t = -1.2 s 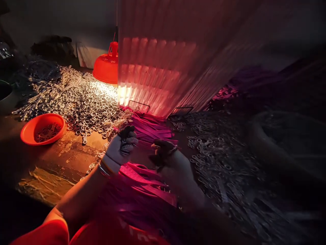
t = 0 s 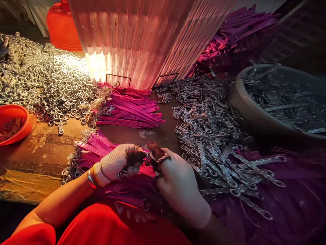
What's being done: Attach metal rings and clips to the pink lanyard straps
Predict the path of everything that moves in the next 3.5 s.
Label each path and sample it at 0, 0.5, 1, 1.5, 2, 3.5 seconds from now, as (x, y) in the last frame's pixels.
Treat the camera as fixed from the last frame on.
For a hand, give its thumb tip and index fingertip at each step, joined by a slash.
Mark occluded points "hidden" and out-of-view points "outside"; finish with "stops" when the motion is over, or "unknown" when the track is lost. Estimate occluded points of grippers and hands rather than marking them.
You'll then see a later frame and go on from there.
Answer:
pink lanyard strap: (146, 169) (145, 169) (137, 157) hidden hidden hidden
pink lanyard strap: hidden hidden hidden (143, 104) (133, 131) (126, 159)
handful of metal rings: (151, 159) (150, 155) (158, 150) (166, 143) (148, 154) (167, 177)
left hand: (145, 153)/(140, 162) (144, 160)/(140, 162) (151, 139)/(148, 147) (157, 117)/(155, 117) (145, 141)/(139, 150) unknown
right hand: (162, 167)/(146, 148) (162, 165)/(147, 158) (163, 155)/(159, 156) (168, 149)/(158, 145) (154, 162)/(146, 157) (168, 167)/(168, 165)

